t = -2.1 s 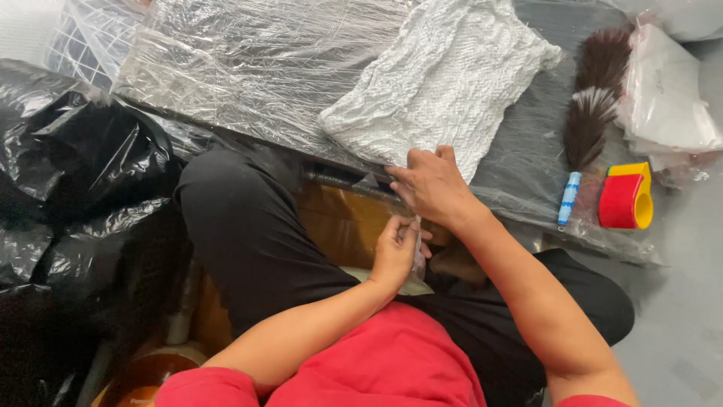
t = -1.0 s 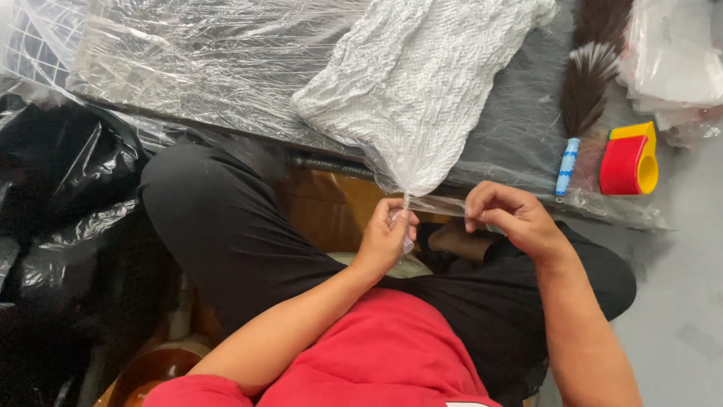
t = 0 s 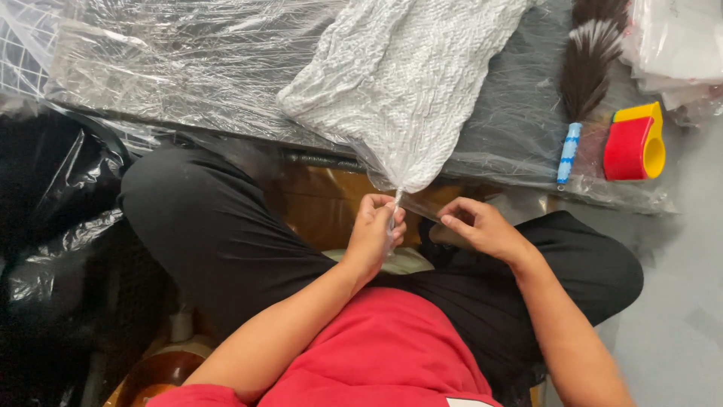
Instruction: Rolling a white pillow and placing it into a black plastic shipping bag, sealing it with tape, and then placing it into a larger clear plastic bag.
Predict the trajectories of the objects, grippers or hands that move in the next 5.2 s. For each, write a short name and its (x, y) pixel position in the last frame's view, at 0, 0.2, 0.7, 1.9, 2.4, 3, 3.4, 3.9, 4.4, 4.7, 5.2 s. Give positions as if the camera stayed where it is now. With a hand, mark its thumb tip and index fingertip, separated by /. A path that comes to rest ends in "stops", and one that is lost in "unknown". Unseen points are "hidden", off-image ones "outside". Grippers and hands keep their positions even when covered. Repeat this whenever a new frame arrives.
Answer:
strip of clear tape: (421, 209) (421, 209) (433, 220) (439, 210) (439, 211) (442, 214) (439, 216) (438, 216) (440, 215) (447, 215) (436, 213)
left hand: (393, 202)/(390, 196) (393, 203)/(392, 199) (415, 215)/(407, 209) (418, 209)/(414, 207) (418, 212)/(414, 209) (421, 215)/(422, 221) (418, 212)/(423, 214) (418, 211)/(424, 212) (419, 213)/(425, 213) (414, 211)/(419, 214) (415, 211)/(418, 213)
right hand: (446, 223)/(443, 219) (442, 221)/(442, 217) (461, 227)/(455, 220) (469, 216)/(467, 210) (470, 219)/(472, 207) (472, 221)/(476, 211) (470, 229)/(472, 220) (473, 232)/(470, 225) (474, 230)/(476, 218) (520, 227)/(523, 214) (462, 214)/(462, 204)

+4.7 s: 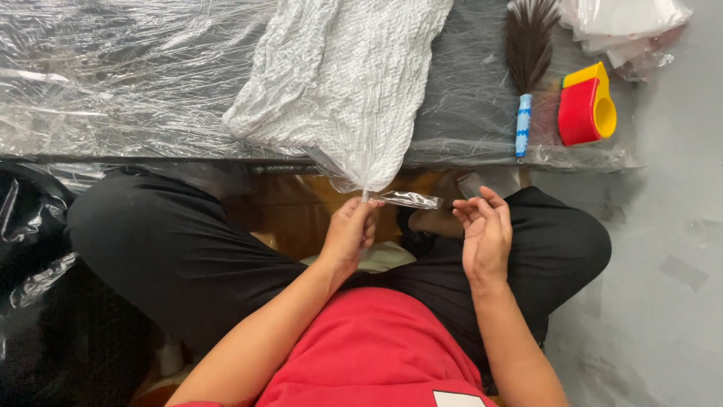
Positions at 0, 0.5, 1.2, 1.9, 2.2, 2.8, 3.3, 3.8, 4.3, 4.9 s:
white pillow in clear plastic wrap: (341, 66) (346, 60) (343, 64) (356, 44) (358, 50) (361, 31) (364, 42) (356, 42) (349, 37) (362, 32)
strip of clear tape: (409, 200) (398, 199) (392, 201) (386, 201) (384, 201) (387, 201) (390, 192) (357, 185) (329, 179) (358, 185)
left hand: (376, 201)/(382, 203) (378, 201)/(381, 202) (374, 200)/(381, 202) (365, 201)/(374, 204) (366, 204)/(374, 206) (375, 199)/(382, 204) (379, 193)/(391, 205) (359, 192)/(384, 191) (351, 191)/(352, 189) (346, 201)/(364, 200)
right hand: (483, 201)/(484, 189) (424, 197)/(423, 187) (413, 202)/(405, 195) (402, 209)/(399, 199) (397, 212)/(395, 213) (402, 203)/(402, 218) (407, 190)/(404, 209) (361, 187)/(352, 195) (365, 193)/(369, 197) (334, 208)/(338, 203)

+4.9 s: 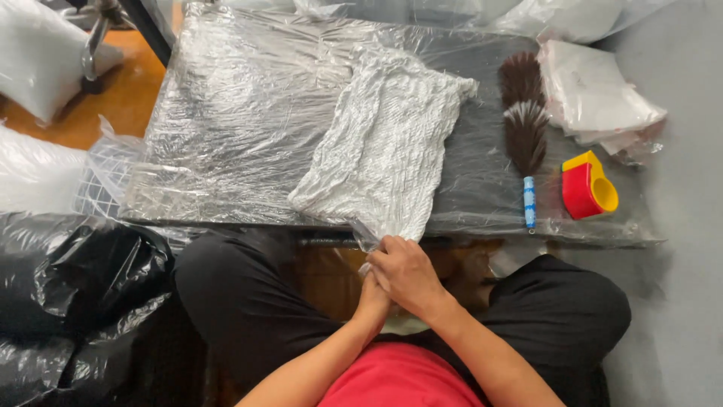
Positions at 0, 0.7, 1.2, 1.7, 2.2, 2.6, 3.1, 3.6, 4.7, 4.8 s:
strip of clear tape: (393, 256) (429, 259) hidden hidden hidden hidden hidden hidden hidden hidden
left hand: (383, 266)/(397, 266) (411, 257)/(418, 259) (428, 248)/(431, 258) (426, 249)/(433, 259) (426, 253)/(430, 251) (424, 250)/(425, 248) (423, 251)/(430, 251) (422, 258)/(409, 255) (413, 243)/(416, 244) (410, 238)/(414, 241)
right hand: (371, 266)/(374, 262) (442, 269)/(437, 261) (448, 266)/(439, 262) (445, 225)/(422, 237) (444, 226)/(430, 229) (441, 258)/(438, 244) (431, 260)/(421, 256) (426, 248)/(416, 248) (421, 258)/(420, 230) (419, 242)/(413, 225)

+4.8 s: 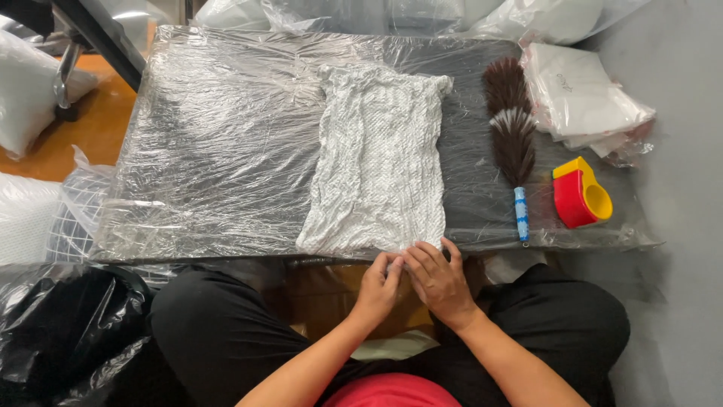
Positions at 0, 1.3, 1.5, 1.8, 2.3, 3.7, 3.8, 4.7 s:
white pillow in clear plastic wrap: (377, 162) (384, 137) (383, 135) (382, 138) (380, 134) (381, 133) (381, 131) (381, 126)
left hand: (400, 262)/(404, 264) (407, 198)/(417, 179) (403, 203)/(409, 182) (406, 203)/(413, 147) (378, 214)/(397, 157) (382, 191)/(376, 162) (381, 189)/(375, 153) (375, 184)/(375, 139)
right hand: (409, 266)/(402, 251) (410, 210)/(423, 164) (397, 209)/(416, 154) (396, 205)/(421, 167) (400, 197)/(419, 168) (389, 189)/(392, 141) (392, 188)/(395, 141) (398, 178)/(408, 134)

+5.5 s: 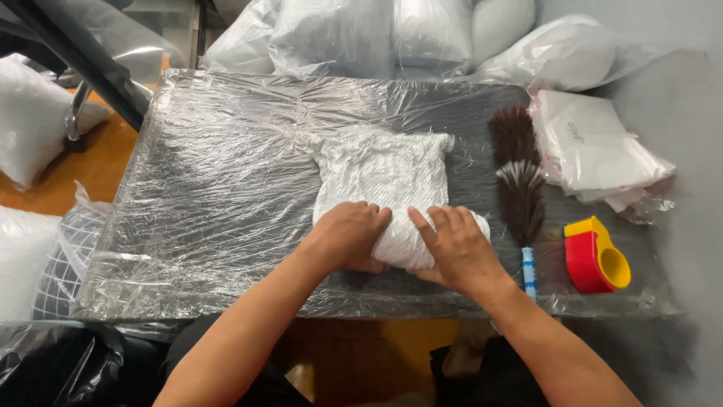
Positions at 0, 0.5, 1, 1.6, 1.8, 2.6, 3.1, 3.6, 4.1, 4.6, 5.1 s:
white pillow in clear plastic wrap: (390, 206) (392, 219) (397, 216) (393, 209) (390, 206) (397, 194) (401, 179) (404, 168) (402, 170) (399, 174) (398, 183)
left hand: (379, 265)/(376, 223) (389, 278)/(372, 237) (401, 256)/(391, 210) (398, 258)/(385, 204) (400, 248)/(385, 199) (396, 159)/(384, 154) (404, 125)/(380, 129) (407, 121)/(381, 137) (401, 121)/(380, 137) (401, 130)/(375, 143) (389, 132)/(375, 140)
right hand: (416, 267)/(410, 206) (417, 283)/(414, 223) (424, 262)/(410, 218) (415, 246)/(417, 195) (398, 231)/(406, 190) (411, 162)/(414, 174) (404, 134)/(411, 148) (403, 133)/(419, 140) (400, 135)/(421, 140) (398, 137)/(414, 143) (404, 137)/(412, 153)

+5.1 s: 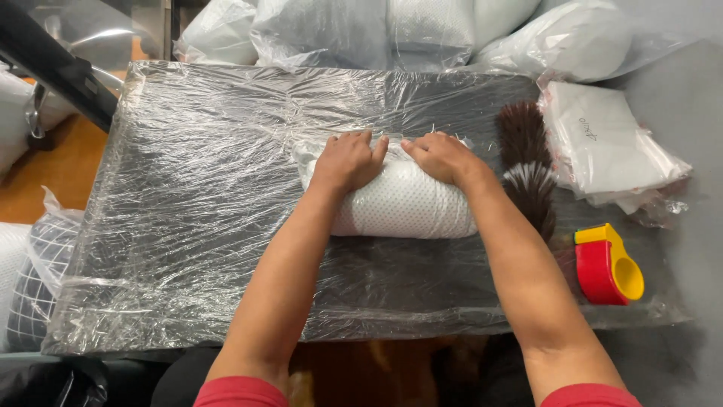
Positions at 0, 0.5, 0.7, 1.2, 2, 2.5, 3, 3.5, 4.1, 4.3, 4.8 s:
white pillow in clear plastic wrap: (395, 192) (392, 223) (393, 234) (403, 255) (411, 251) (412, 246) (417, 248) stops
red and yellow tape dispenser: (608, 266) (608, 266) (608, 266) (608, 266) (608, 266) (608, 266) (608, 266) (608, 266) (606, 253) (610, 253) (642, 277)
left hand: (385, 138)/(369, 144) (406, 263)/(374, 184) (397, 287)/(373, 199) (400, 307)/(378, 235) (414, 296)/(416, 249) (418, 299)/(425, 257) (420, 301)/(431, 260) (415, 299)/(426, 262) (416, 296)/(424, 261) (417, 295)/(425, 260) (399, 265)/(426, 260)
right hand: (402, 144)/(410, 158) (414, 189)/(430, 188) (411, 215)/(426, 207) (425, 304)/(432, 238) (427, 286)/(447, 253) (427, 278)/(446, 252) (433, 286)/(461, 258) (435, 301)/(474, 255) (581, 265)/(623, 263) (588, 268)/(614, 269) (707, 276)/(665, 263)

